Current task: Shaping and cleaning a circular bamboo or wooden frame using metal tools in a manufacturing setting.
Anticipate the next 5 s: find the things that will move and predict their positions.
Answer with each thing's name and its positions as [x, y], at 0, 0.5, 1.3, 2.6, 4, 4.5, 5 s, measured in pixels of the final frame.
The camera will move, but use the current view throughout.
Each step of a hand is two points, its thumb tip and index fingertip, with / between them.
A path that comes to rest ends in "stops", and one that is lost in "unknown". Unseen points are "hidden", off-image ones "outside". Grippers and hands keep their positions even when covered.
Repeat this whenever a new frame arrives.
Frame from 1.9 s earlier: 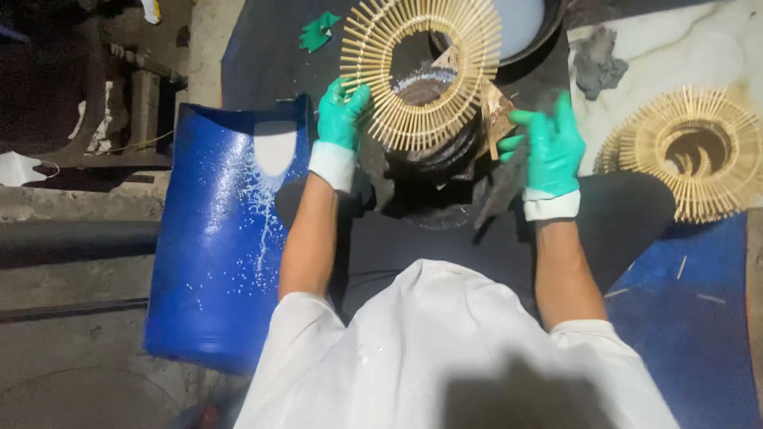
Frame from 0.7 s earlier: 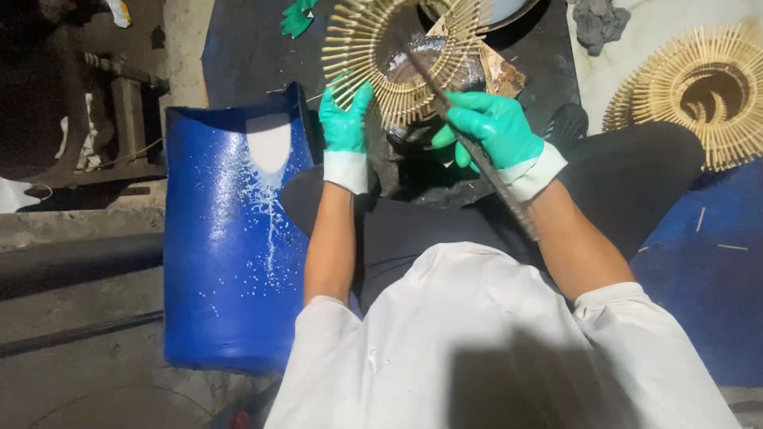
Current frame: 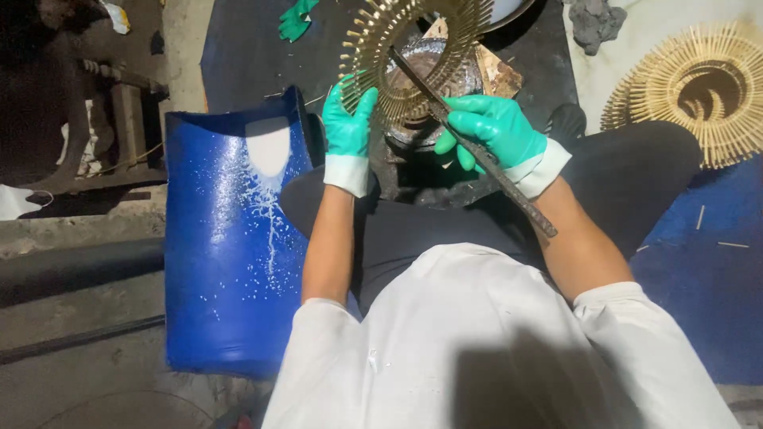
left hand: [374, 93]/[361, 76] [370, 91]/[353, 73] [369, 96]/[351, 78] [384, 100]/[370, 79] [369, 100]/[351, 85] [373, 98]/[356, 79] [364, 102]/[349, 87]
right hand: [456, 117]/[437, 108] [457, 129]/[439, 122] [452, 136]/[436, 126] [454, 130]/[437, 120] [455, 115]/[442, 106] [453, 128]/[435, 122] [446, 134]/[428, 123]

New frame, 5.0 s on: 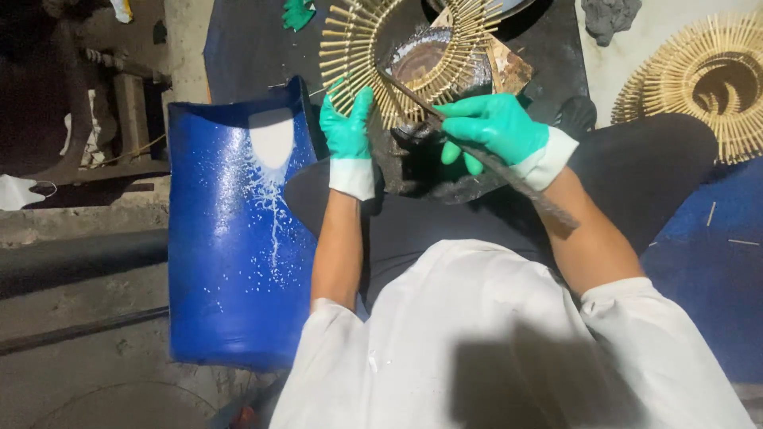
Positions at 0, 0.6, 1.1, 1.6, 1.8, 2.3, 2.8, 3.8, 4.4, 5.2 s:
spoked bamboo ring frame: [411, 42] [424, 41] [415, 50] [410, 49] [409, 55] [416, 58] [410, 56] [406, 48] [419, 53] [421, 68]
long flat metal blade: [477, 149] [479, 143] [489, 160] [479, 144] [484, 164] [475, 144] [490, 168] [479, 141] [474, 156] [491, 166]
left hand: [367, 92]/[351, 77] [380, 93]/[363, 71] [370, 96]/[356, 81] [373, 102]/[360, 84] [367, 98]/[352, 85] [371, 97]/[357, 81] [367, 99]/[354, 87] [369, 99]/[354, 83] [381, 103]/[358, 86] [376, 106]/[357, 92]
right hand: [452, 125]/[433, 114] [459, 115]/[446, 121] [458, 123]/[441, 112] [460, 117]/[442, 110] [454, 112]/[440, 112] [458, 121]/[445, 111] [454, 113]/[441, 112] [462, 112]/[443, 110] [455, 128]/[437, 122] [463, 143]/[447, 137]

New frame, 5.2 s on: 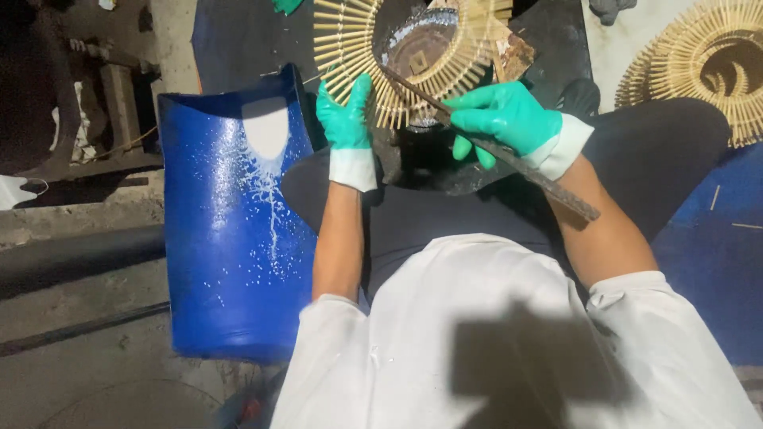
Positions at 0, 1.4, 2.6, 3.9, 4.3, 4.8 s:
spoked bamboo ring frame: [414, 36] [435, 106] [431, 109] [438, 113] [408, 101] [425, 116]
long flat metal blade: [489, 143] [507, 98] [554, 124] [553, 98] [568, 76] [517, 97]
left hand: [366, 79]/[345, 63] [395, 138]/[377, 124] [447, 139]/[435, 85] [470, 182]/[450, 120] [421, 151]/[425, 117] [370, 138]/[361, 124]
right hand: [460, 119]/[443, 112] [478, 95]/[488, 91] [549, 90]/[564, 87] [548, 78]/[560, 67] [552, 55]/[553, 64] [488, 100]/[493, 100]

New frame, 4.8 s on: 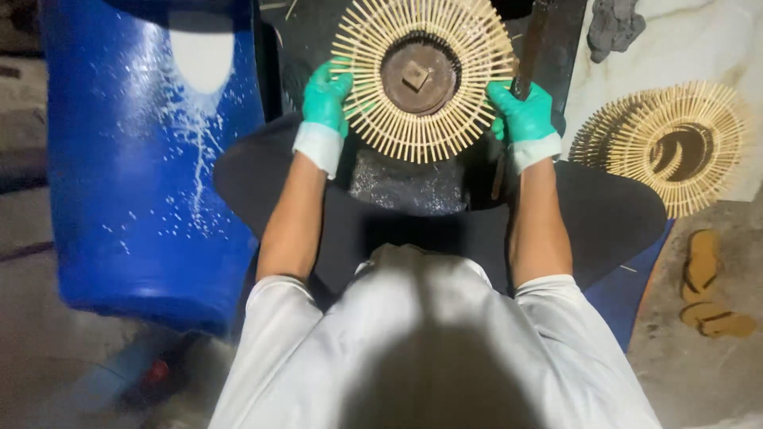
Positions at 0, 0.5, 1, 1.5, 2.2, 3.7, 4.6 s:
spoked bamboo ring frame: [421, 74] [423, 81] [420, 81] [426, 72] [443, 49] [472, 73] [452, 94]
long flat metal blade: [520, 89] [515, 91] [506, 88] [587, 99] [651, 86] [570, 107] [556, 126]
round brown wooden disc: [418, 77] [418, 77] [418, 77] [418, 77] [446, 51] [494, 94] [453, 92]
left hand: [350, 77]/[343, 57] [385, 93]/[369, 55] [422, 127]/[448, 49] [413, 117]/[447, 53] [431, 105]/[463, 34] [390, 48]/[426, 40] [404, 87]/[381, 52]
right hand: [494, 83]/[495, 83] [487, 85]/[492, 80] [481, 85]/[484, 83] [578, 71]/[568, 76] [649, 64]/[624, 63] [573, 84]/[554, 89] [575, 77]/[559, 84]

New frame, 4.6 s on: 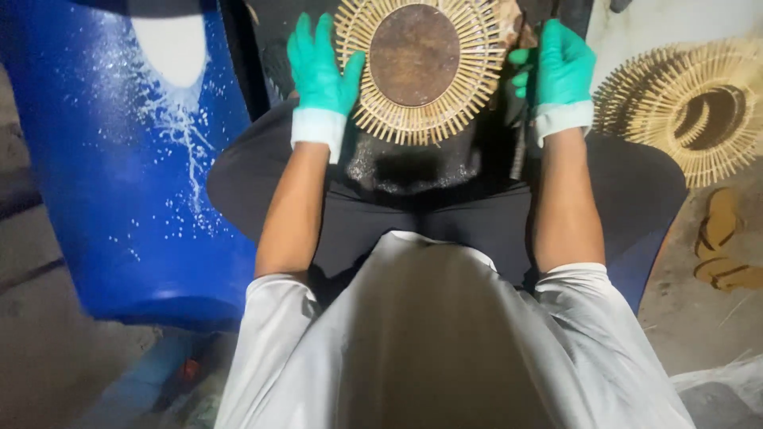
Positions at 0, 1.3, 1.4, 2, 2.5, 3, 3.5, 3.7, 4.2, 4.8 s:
spoked bamboo ring frame: [415, 56] [400, 59] [400, 61] [403, 52] [408, 57] [406, 60] [409, 59] [404, 61] [408, 63] [424, 60]
long flat metal blade: [534, 83] [491, 168] [491, 168] [504, 151] [499, 158] [495, 161] [495, 154] [491, 156] [489, 154] [518, 75]
left hand: [360, 53]/[326, 15] [413, 96]/[398, 17] [408, 100]/[404, 21] [422, 86]/[396, 12] [424, 93]/[413, 13] [423, 88]/[411, 13] [427, 85]/[413, 13] [426, 86]/[414, 16] [425, 91]/[418, 18] [428, 91]/[426, 24]
right hand: [551, 23]/[536, 32] [493, 138]/[481, 131] [491, 139]/[477, 130] [508, 123]/[500, 97] [505, 130]/[495, 106] [502, 134]/[496, 115] [499, 132]/[487, 112] [495, 133]/[484, 112] [490, 136]/[483, 117] [510, 61]/[534, 24]

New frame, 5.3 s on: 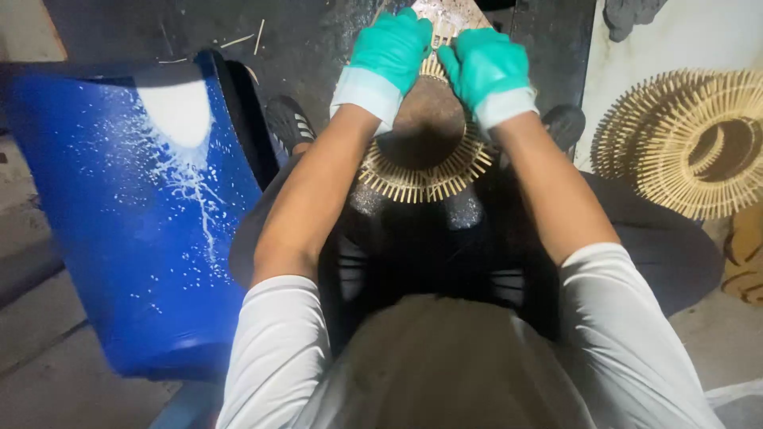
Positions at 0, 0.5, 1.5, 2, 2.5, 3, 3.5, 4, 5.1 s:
spoked bamboo ring frame: [424, 117] [423, 124] [439, 112] [433, 101] [425, 104] [430, 108] [433, 98] [421, 106] [423, 108]
round brown wooden disc: [422, 123] [425, 127] [433, 109] [431, 97] [424, 103] [426, 108] [429, 94] [418, 106] [419, 108]
left hand: [420, 45]/[421, 36] [432, 73]/[430, 43] [405, 94]/[391, 39] [414, 106]/[383, 32] [419, 122]/[388, 39] [413, 115]/[366, 44] [385, 91]/[336, 47] [350, 102]/[318, 79] [338, 97]/[329, 81]
right hand: [449, 50]/[467, 54] [443, 47]/[453, 44] [498, 52]/[508, 49] [491, 40]/[504, 44] [484, 85]/[500, 90] [520, 59]/[532, 68] [637, 67]/[630, 80] [583, 86]/[585, 96] [526, 93]/[516, 111]

